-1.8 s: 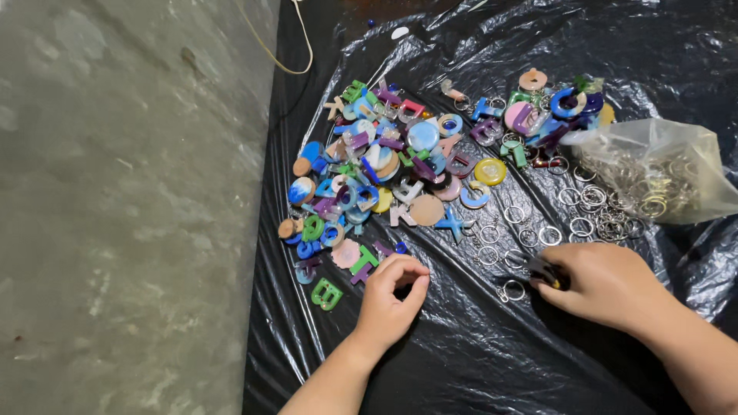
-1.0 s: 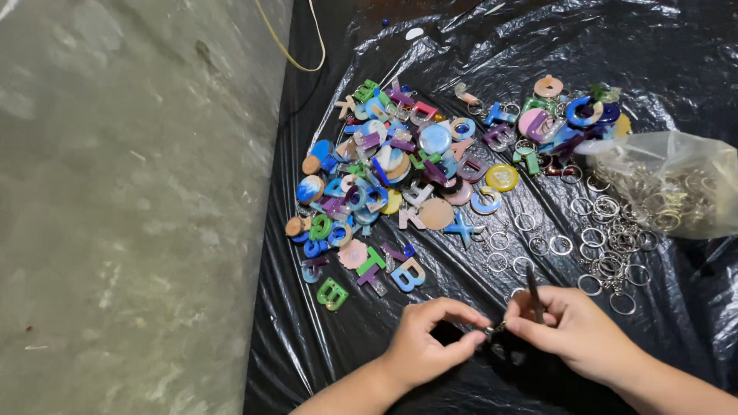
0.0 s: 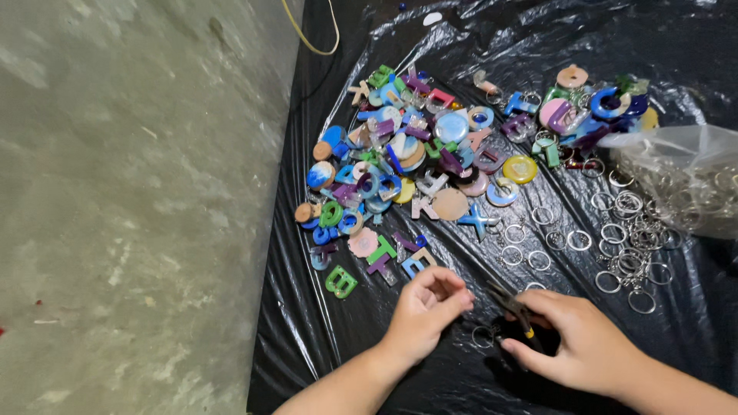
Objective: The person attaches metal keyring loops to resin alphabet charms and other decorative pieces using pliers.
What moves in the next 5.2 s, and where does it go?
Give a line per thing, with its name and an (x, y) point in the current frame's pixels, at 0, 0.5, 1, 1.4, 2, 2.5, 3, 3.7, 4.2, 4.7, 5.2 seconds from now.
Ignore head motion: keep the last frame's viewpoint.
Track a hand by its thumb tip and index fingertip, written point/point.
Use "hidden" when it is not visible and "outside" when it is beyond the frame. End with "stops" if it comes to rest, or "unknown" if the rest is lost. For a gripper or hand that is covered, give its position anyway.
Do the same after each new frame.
needle-nose pliers with black and yellow handles: (515, 312) (538, 330) (492, 356) (519, 331) (538, 305) (538, 305) (532, 308) (532, 309) (534, 308) (508, 308) (507, 308)
metal keyring with short chain: (483, 337) (483, 337) (491, 333) (502, 316) (503, 312) (499, 307) (484, 306) (479, 310) (478, 310) (471, 301) (472, 300)
left hand: (469, 297)/(460, 287) (455, 282)/(456, 275) (465, 289)/(469, 280) (467, 293)/(470, 285) (487, 312)/(487, 309) (479, 302)/(480, 295) (474, 296)/(470, 291) (476, 303)/(471, 294) (477, 305)/(470, 298) (469, 293)/(464, 287) (470, 298)/(466, 289)
right hand: (504, 345)/(509, 323) (565, 357)/(555, 343) (510, 361)/(506, 342) (517, 340)/(510, 325) (521, 321)/(517, 320) (522, 321)/(519, 324) (524, 324)/(524, 328) (526, 323)/(529, 329) (528, 322)/(522, 317) (532, 330)/(504, 285) (531, 329)/(506, 289)

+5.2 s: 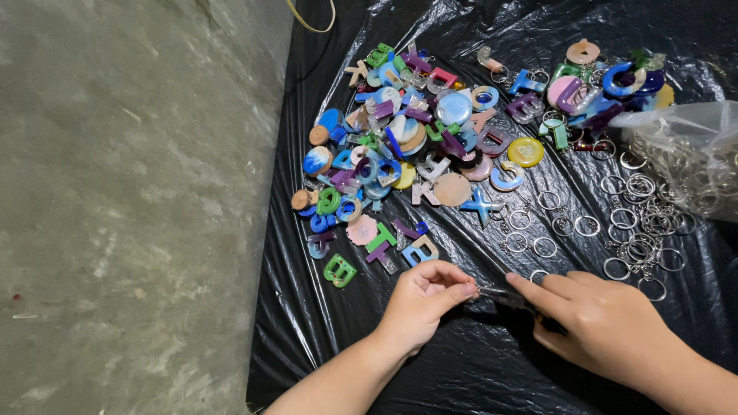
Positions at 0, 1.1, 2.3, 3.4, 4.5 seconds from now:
right hand: (537, 322)/(511, 280) (543, 322)/(514, 284) (522, 334)/(490, 310) (524, 339)/(497, 321) (531, 335)/(499, 315)

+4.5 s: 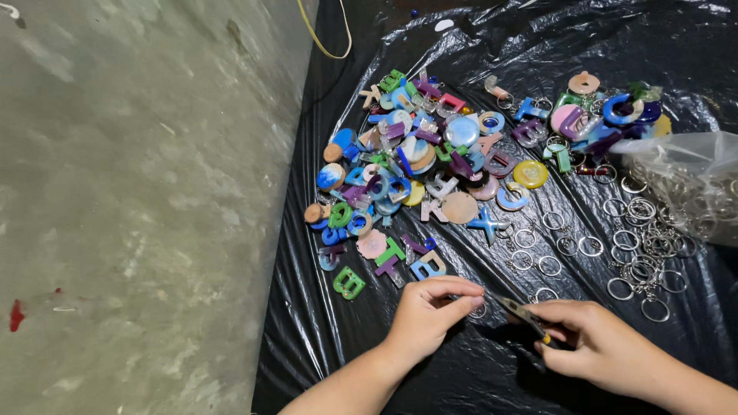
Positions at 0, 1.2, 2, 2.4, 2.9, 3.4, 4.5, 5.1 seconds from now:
needle-nose pliers with black and yellow handles: (526, 316) (491, 313) (493, 315) (494, 315) (482, 312) (484, 310) (476, 310) (491, 289)
left hand: (481, 301)/(482, 293) (446, 267)/(448, 264) (450, 273)/(455, 269) (453, 275)/(458, 270) (454, 275)/(458, 271) (453, 274)/(456, 270) (398, 240)/(401, 235) (428, 254)/(431, 247)
right hand: (536, 349)/(504, 328) (523, 334)/(507, 310) (528, 331)/(520, 323) (531, 334)/(514, 316) (513, 323)/(512, 327) (525, 321)/(512, 321) (482, 319)/(483, 313) (487, 306)/(483, 304)

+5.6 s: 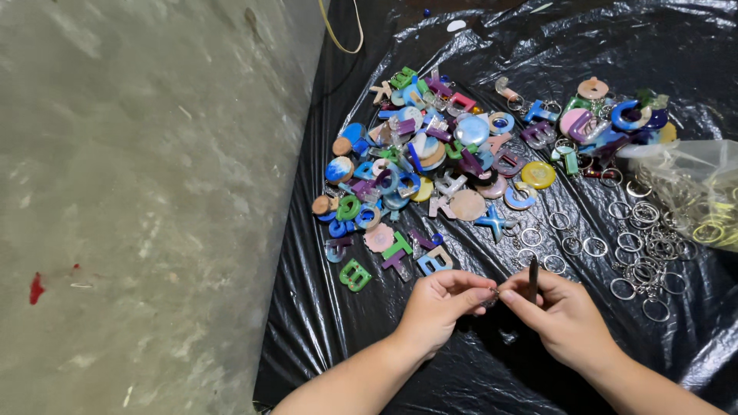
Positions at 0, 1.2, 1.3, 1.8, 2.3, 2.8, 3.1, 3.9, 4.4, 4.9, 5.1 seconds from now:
needle-nose pliers with black and yellow handles: (533, 281) (520, 283) (513, 293) (498, 297) (498, 296) (499, 295) (501, 294) (499, 303) (499, 308) stops
metal keyring with short chain: (494, 295) (486, 289) (478, 285) (469, 276) (469, 274) (470, 275) (474, 272) (471, 279) (475, 293) stops
left hand: (489, 292)/(492, 285) (486, 294)/(480, 290) (479, 288)/(472, 282) (467, 276)/(460, 270) (469, 277)/(461, 272) (469, 276)/(463, 271) (468, 276)/(468, 266) (465, 274)/(466, 279) (470, 280)/(473, 294) (472, 284)/(476, 300) (472, 289)/(479, 300)
right hand: (504, 295)/(500, 297) (500, 314)/(498, 295) (498, 319)/(507, 289) (501, 319)/(489, 279) (499, 320)/(487, 281) (501, 321)/(490, 287) (506, 320)/(495, 287) (503, 326)/(490, 291) (502, 329)/(488, 300) (502, 329)/(486, 304) (503, 331)/(487, 306)

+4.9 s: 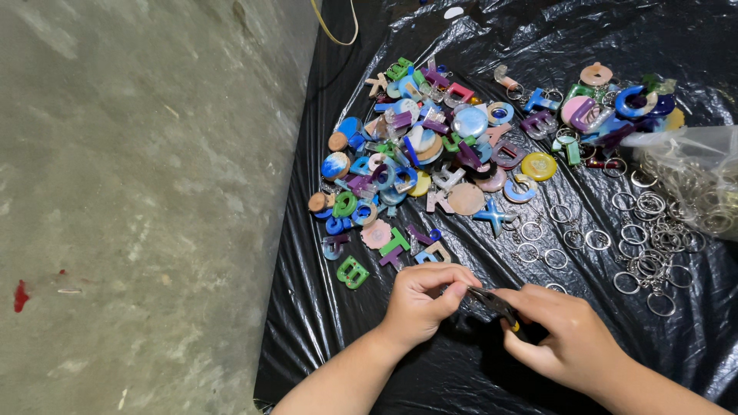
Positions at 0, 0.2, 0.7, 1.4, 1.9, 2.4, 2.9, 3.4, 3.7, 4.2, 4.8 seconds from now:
needle-nose pliers with black and yellow handles: (499, 307) (499, 308) (501, 310) (505, 307) (505, 305) (504, 305) (504, 302) (507, 282) (515, 271) (523, 265) (528, 267)
metal keyring with short chain: (470, 293) (470, 294) (473, 301) (475, 295) (472, 296) (472, 296) (474, 289) (476, 266) (485, 255) (491, 245) (497, 244)
left hand: (468, 282)/(473, 297) (469, 287)/(477, 297) (470, 291)/(478, 301) (468, 284)/(475, 292) (464, 287)/(467, 287) (466, 289)/(468, 289) (467, 280)/(470, 284) (466, 267)/(472, 260) (484, 291)/(491, 279) (443, 253)/(436, 225) (457, 278)/(420, 219)
right hand: (502, 326)/(484, 301) (503, 328)/(486, 303) (503, 326)/(490, 306) (508, 325)/(494, 295) (508, 321)/(495, 291) (508, 324)/(495, 292) (506, 324)/(495, 289) (514, 305)/(502, 276) (521, 294)/(508, 269) (528, 290)/(513, 261) (529, 287)/(518, 258)

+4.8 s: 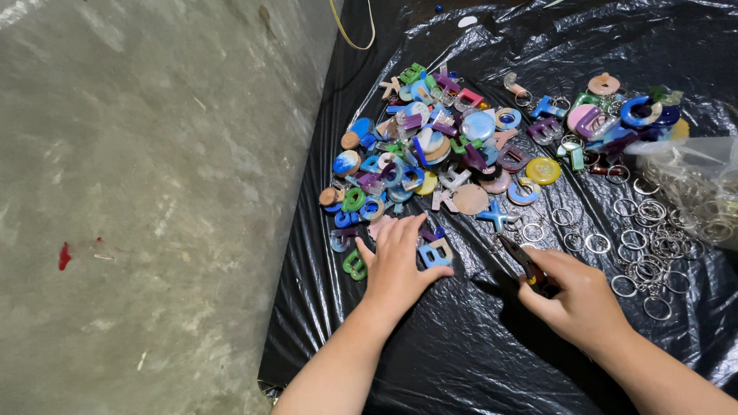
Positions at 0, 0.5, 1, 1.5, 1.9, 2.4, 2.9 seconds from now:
needle-nose pliers with black and yellow handles: (526, 265) (525, 263) (534, 259) (537, 249) (535, 250) (508, 263) (510, 270)
metal keyring with short chain: (497, 242) (496, 240) (507, 234) (510, 225) (505, 226) (476, 253) (479, 253)
pale pink resin letter K charm: (443, 201) (443, 201) (443, 201) (443, 201) (447, 222) (448, 243) (453, 240)
left hand: (456, 272)/(424, 215) (448, 247)/(430, 219) (457, 247)/(445, 217) (467, 204)/(435, 177) (463, 228)/(463, 208) (460, 247)/(457, 235) (459, 253)/(448, 212)
right hand: (526, 285)/(516, 256) (526, 285)/(521, 255) (529, 278)/(522, 249) (534, 272)/(521, 239) (532, 270)/(520, 238) (518, 286)/(507, 261) (515, 288)/(503, 256)

